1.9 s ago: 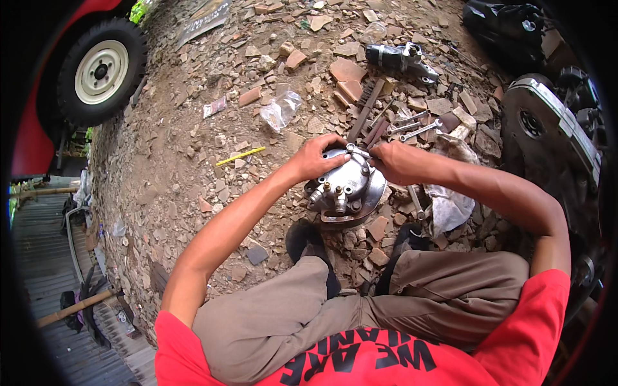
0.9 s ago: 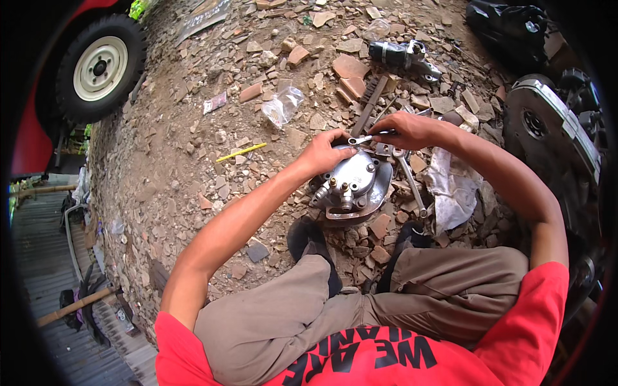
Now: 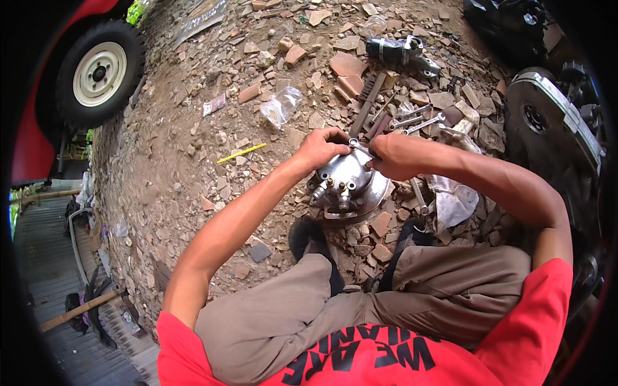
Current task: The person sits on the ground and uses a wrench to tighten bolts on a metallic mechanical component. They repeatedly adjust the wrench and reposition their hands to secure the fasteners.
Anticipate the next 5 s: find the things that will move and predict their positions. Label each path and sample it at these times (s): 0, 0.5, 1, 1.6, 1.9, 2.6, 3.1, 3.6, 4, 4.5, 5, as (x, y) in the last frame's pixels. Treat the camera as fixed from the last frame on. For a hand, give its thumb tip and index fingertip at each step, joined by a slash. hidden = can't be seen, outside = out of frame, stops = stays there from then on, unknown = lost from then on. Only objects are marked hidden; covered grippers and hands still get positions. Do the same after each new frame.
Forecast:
small silver ring wrench: (365, 151) (364, 136) (370, 141) (372, 141) (365, 134) (364, 126) (365, 135) (367, 139) (364, 152) (370, 140) (363, 136)
right hand: (373, 164)/(383, 162) (382, 134)/(372, 131) (381, 143)/(379, 144) (380, 142)/(380, 138) (373, 135)/(368, 131) (382, 140)/(378, 133) (384, 131)/(369, 126) (387, 141)/(376, 136) (373, 172)/(384, 164) (378, 145)/(374, 141) (369, 138)/(365, 136)

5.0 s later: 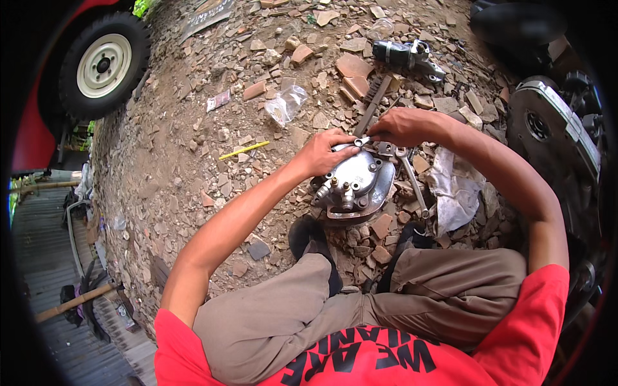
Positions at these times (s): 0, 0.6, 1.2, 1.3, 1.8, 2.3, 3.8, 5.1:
small silver ring wrench: (369, 138) (372, 148) (367, 139) (372, 138) (373, 135) (369, 135) (370, 135) (366, 126)
right hand: (375, 140)/(371, 137) (387, 156)/(388, 156) (381, 140)/(377, 137) (382, 136)/(377, 135) (380, 133)/(373, 130) (375, 135)/(369, 132) (379, 144)/(380, 142) (375, 139)/(373, 133)

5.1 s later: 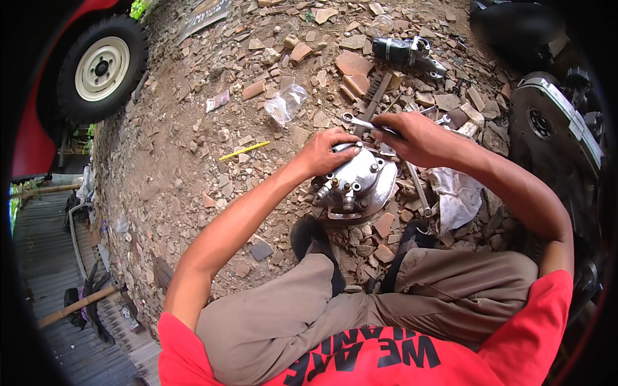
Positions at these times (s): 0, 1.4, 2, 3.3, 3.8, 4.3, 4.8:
small silver ring wrench: (367, 124) (378, 140) (381, 133) (373, 134) (373, 155) (373, 132) (372, 138)
right hand: (377, 138)/(374, 131) (389, 139)/(381, 135) (386, 136)/(387, 132) (374, 136)/(375, 133) (373, 158)/(379, 158) (381, 139)/(378, 131) (380, 139)/(380, 137)

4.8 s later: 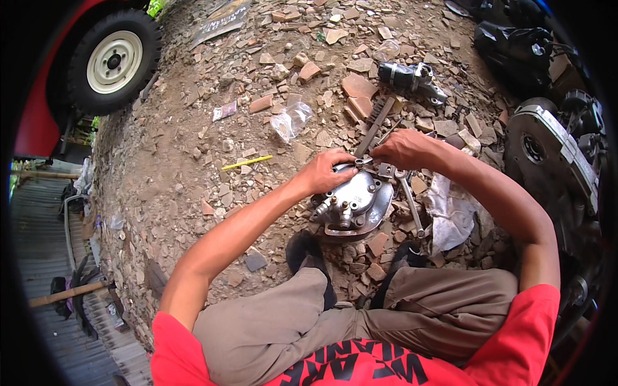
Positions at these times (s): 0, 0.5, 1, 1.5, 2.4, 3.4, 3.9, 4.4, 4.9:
small silver ring wrench: (371, 160) (371, 158) (370, 158) (370, 170) (365, 158) (367, 160) (365, 173) (372, 161) (369, 164)
right hand: (378, 161)/(378, 160) (381, 162)/(379, 157) (376, 158)/(367, 154) (383, 181)/(390, 182) (374, 156)/(364, 154) (385, 158)/(366, 153) (384, 181)/(378, 173) (380, 164)/(372, 157) (378, 168)/(374, 164)

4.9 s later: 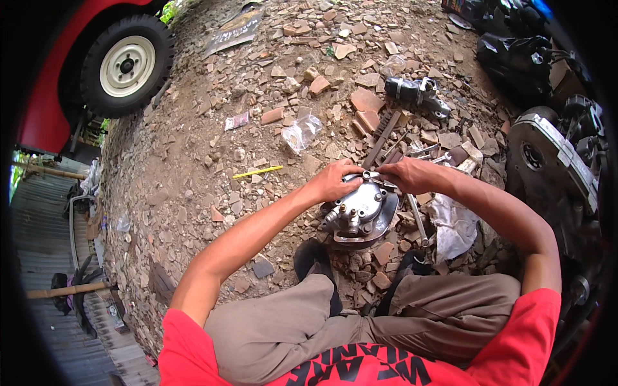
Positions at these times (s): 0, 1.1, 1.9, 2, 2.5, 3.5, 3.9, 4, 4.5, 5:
right hand: (386, 179)/(382, 175) (385, 174)/(381, 173) (386, 173)/(375, 168) (383, 172)/(371, 168) (377, 172)/(382, 171) (381, 184)/(386, 182) (386, 176)/(376, 171) (391, 169)/(373, 166) (382, 187)/(387, 187) (393, 164)/(373, 162)

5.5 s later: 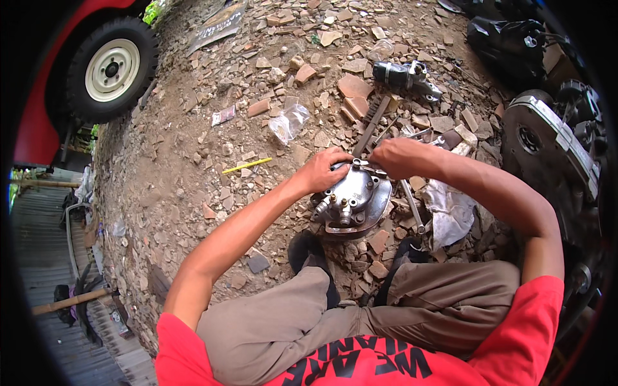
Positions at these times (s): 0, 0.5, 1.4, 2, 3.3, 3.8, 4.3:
small silver ring wrench: (370, 165) (371, 156) (371, 153) (364, 155) (368, 155) stops
right hand: (387, 169)/(383, 169) (379, 155)/(378, 155) (383, 156)/(377, 152) (380, 149)/(361, 150) (377, 155)/(376, 152) (373, 160)/(381, 159) (381, 156)/(375, 153)

